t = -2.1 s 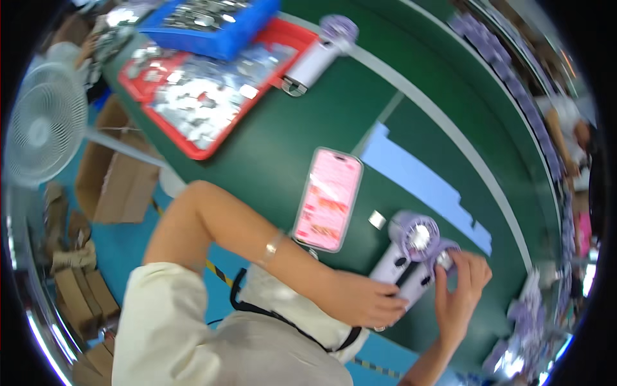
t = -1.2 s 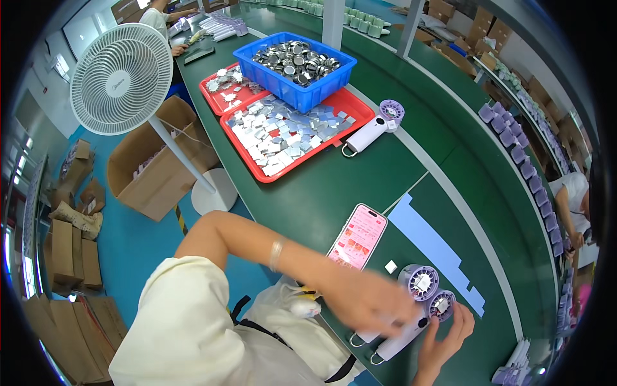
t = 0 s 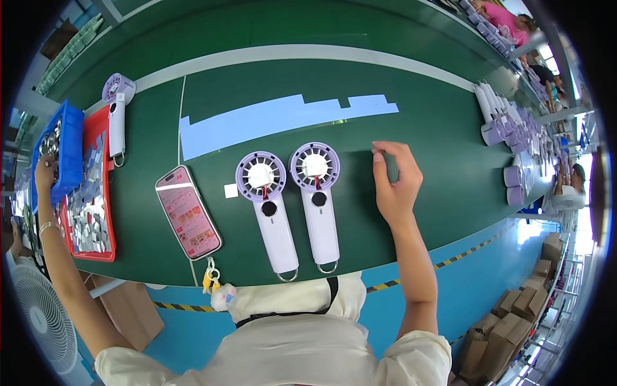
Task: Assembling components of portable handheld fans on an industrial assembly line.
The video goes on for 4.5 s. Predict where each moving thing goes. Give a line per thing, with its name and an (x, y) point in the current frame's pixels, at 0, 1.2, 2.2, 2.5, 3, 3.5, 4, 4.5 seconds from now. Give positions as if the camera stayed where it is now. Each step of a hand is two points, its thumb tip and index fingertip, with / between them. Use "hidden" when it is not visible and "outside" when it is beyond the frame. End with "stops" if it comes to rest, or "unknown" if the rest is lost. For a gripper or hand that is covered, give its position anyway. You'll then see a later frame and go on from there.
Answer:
small blue square pad: hidden hidden (370, 133) (342, 173) (344, 173) (348, 168) (350, 168) (346, 171)
left hand: (52, 163)/(49, 156) (108, 186)/(109, 169) (303, 246)/(315, 237) (315, 258)/(322, 244) (316, 264)/(325, 246) (318, 262)/(325, 247) unknown
right hand: (380, 154)/(379, 144) (373, 99)/(375, 95) (371, 131)/(377, 119) (335, 172)/(346, 153) (330, 166)/(347, 147) (333, 163)/(352, 146) (336, 160)/(357, 145) (345, 146)/(361, 127)

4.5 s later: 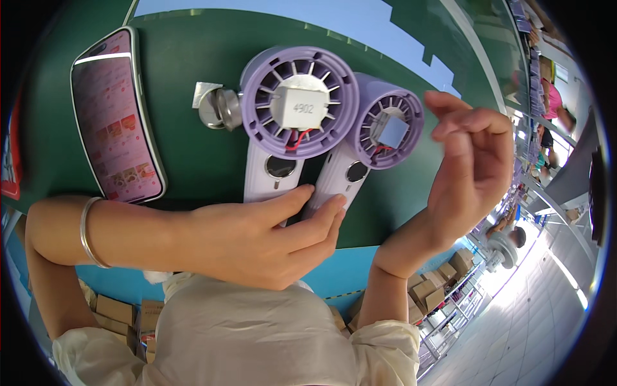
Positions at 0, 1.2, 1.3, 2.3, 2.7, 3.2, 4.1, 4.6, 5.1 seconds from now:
purple handheld fan: (282, 161) (282, 161) (282, 161) (308, 152) (306, 155) (306, 153) (302, 154) (282, 159) (282, 159)
purple handheld fan: (356, 170) (353, 167) (353, 167) (367, 159) stops
small blue square pad: hidden (449, 81) (450, 80) (330, 117) (332, 117) (325, 119) (324, 112) (331, 107) (331, 107)
round silver metal cap: (227, 109) (227, 109) (227, 109) (227, 109) (227, 109) (227, 109) (227, 109) (227, 109) (246, 134)
round silver metal cap: (210, 110) (210, 110) (210, 110) (210, 110) (210, 110) (210, 110) (210, 110) (210, 110) (238, 144)
left hand: (303, 237)/(317, 218) (298, 235)/(313, 211) (298, 236)/(313, 212) (307, 243)/(329, 215) (304, 243)/(326, 215) (305, 242)/(327, 217) (300, 242)/(324, 215) (311, 227)/(332, 211) (238, 139)/(249, 99)
right hand: (436, 126)/(465, 118) (455, 77)/(453, 77) (458, 79)/(456, 79) (344, 114)/(379, 86) (349, 110)/(390, 82) (341, 116)/(378, 94) (338, 107)/(377, 83) (440, 129)/(456, 114) (411, 128)/(418, 123)

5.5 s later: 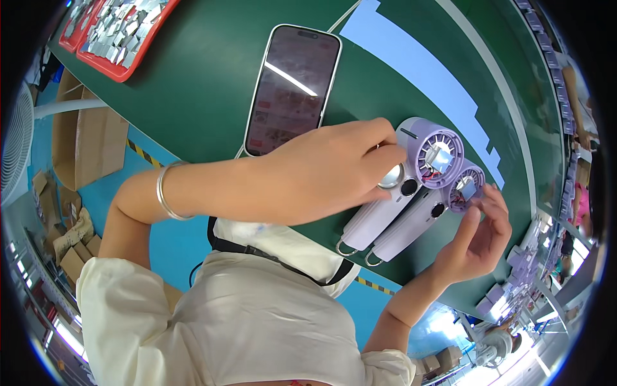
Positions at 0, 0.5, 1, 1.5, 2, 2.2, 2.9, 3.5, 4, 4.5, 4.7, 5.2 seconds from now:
purple handheld fan: (435, 208) (435, 208) (435, 208) (432, 217) (431, 221) (431, 223) (430, 209) stops
round silver metal cap: (390, 175) (440, 232) (498, 206) (469, 190) stops
round silver metal cap: (408, 195) (429, 237) (401, 271) hidden hidden hidden hidden (438, 231) (440, 159) (443, 154) stops
left hand: (373, 194)/(395, 160) (438, 269)/(450, 232) (384, 274)/(411, 257) (370, 265)/(388, 250) (371, 266)/(391, 249) (370, 267)/(388, 250) (376, 269)/(394, 250) (436, 255)/(449, 237) (372, 259)/(381, 254) (368, 263)/(386, 250) (366, 261)/(385, 249) (364, 246)/(382, 245)
right hand: (470, 203)/(480, 199) (427, 236)/(461, 238) (480, 210)/(506, 196) (453, 197)/(478, 183) (447, 203)/(474, 184) (445, 200)/(471, 184) (456, 198)/(483, 176) (418, 229)/(440, 231) (431, 176)/(452, 151) (428, 171)/(450, 145) (429, 166)/(450, 139) (424, 179)/(462, 141)

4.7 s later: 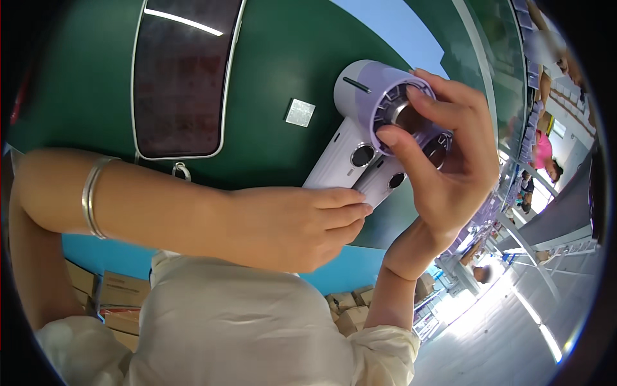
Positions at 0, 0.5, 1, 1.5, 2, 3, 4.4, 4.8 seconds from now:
purple handheld fan: (359, 148) (361, 151) (358, 137) (387, 94) hidden hidden hidden hidden
purple handheld fan: (391, 179) (391, 179) (386, 173) (396, 141) hidden hidden hidden hidden
round silver metal cap: (436, 154) (436, 154) (436, 154) (458, 162) hidden hidden hidden hidden
round silver metal cap: (409, 118) (414, 122) (414, 122) (468, 122) hidden hidden hidden hidden
smartphone with plush charm: (184, 66) (184, 66) (184, 66) (184, 66) (184, 66) (133, 26) hidden hidden
small square metal plate: (300, 113) (300, 113) (300, 113) (300, 113) (300, 113) (300, 113) (372, 123) (366, 111)
left hand: (317, 242)/(337, 225) (312, 225)/(333, 220) (329, 210)/(352, 164) (333, 160)/(348, 104) outside (171, 55)/outside (325, 162)/(365, 126) (337, 157)/(370, 121)
right hand: (385, 131)/(414, 99) (378, 148)/(431, 103) (370, 150)/(444, 106) (396, 179)/(450, 146) (388, 170)/(436, 138) (411, 159)/(447, 135) (472, 177)/(483, 177) (483, 183)/(496, 183)

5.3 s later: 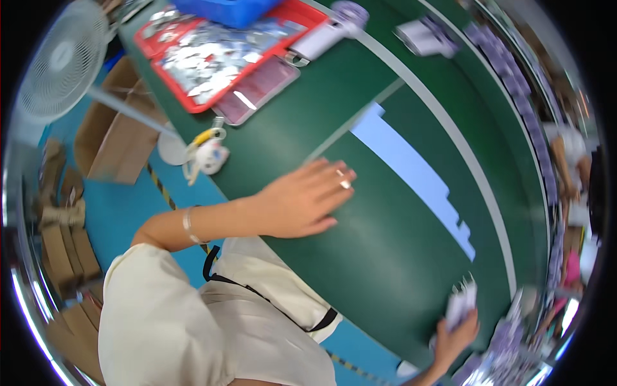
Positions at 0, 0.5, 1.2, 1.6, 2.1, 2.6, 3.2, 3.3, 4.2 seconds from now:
purple handheld fan: (453, 314) (382, 231) (387, 239) (383, 236) (388, 242) (382, 248) stops
purple handheld fan: (467, 307) (384, 266) (404, 266) (396, 269) (402, 269) (402, 271) (406, 269) (400, 273) (400, 273)
smartphone with plush charm: (255, 91) (255, 91) (255, 91) (255, 91) (255, 91) (255, 91) (266, 82) (253, 94) (253, 94)
left hand: (330, 223)/(349, 191) (336, 281)/(368, 253) (352, 295)/(380, 268) (353, 302)/(375, 286) (358, 302)/(379, 286) (276, 97)/(267, 51) (278, 93)/(260, 49) (259, 64)/(243, 38) (336, 58)/(344, 48)
right hand: (443, 324)/(473, 307) (382, 270)/(379, 250) (408, 254)/(424, 225) (397, 252)/(399, 235) (396, 260)/(397, 260) (421, 266)/(437, 256) (422, 263)/(442, 250) (423, 264)/(449, 252) (419, 244)/(445, 239)

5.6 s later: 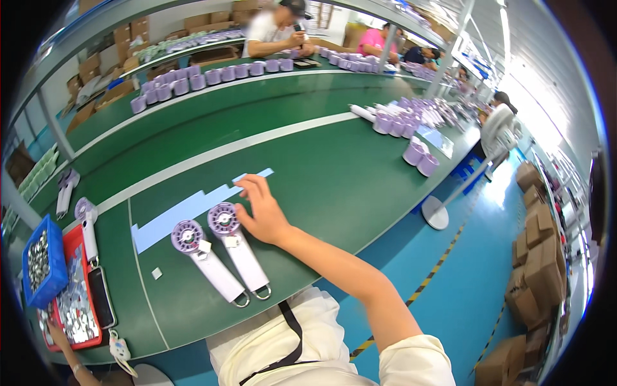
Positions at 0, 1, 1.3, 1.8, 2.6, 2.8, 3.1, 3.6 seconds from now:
left hand: (53, 317)/(46, 312) (50, 313)/(48, 310) (47, 311)/(43, 306) (47, 323)/(47, 324) (58, 315)/(58, 318) (53, 307)/(55, 314) (55, 318)/(56, 327) (62, 291)/(54, 284)
right hand: (237, 207)/(238, 184) (240, 205)/(240, 181) (246, 208)/(245, 183) (261, 208)/(260, 186) (272, 200)/(273, 180) (278, 190)/(280, 173) (275, 195)/(274, 178) outside

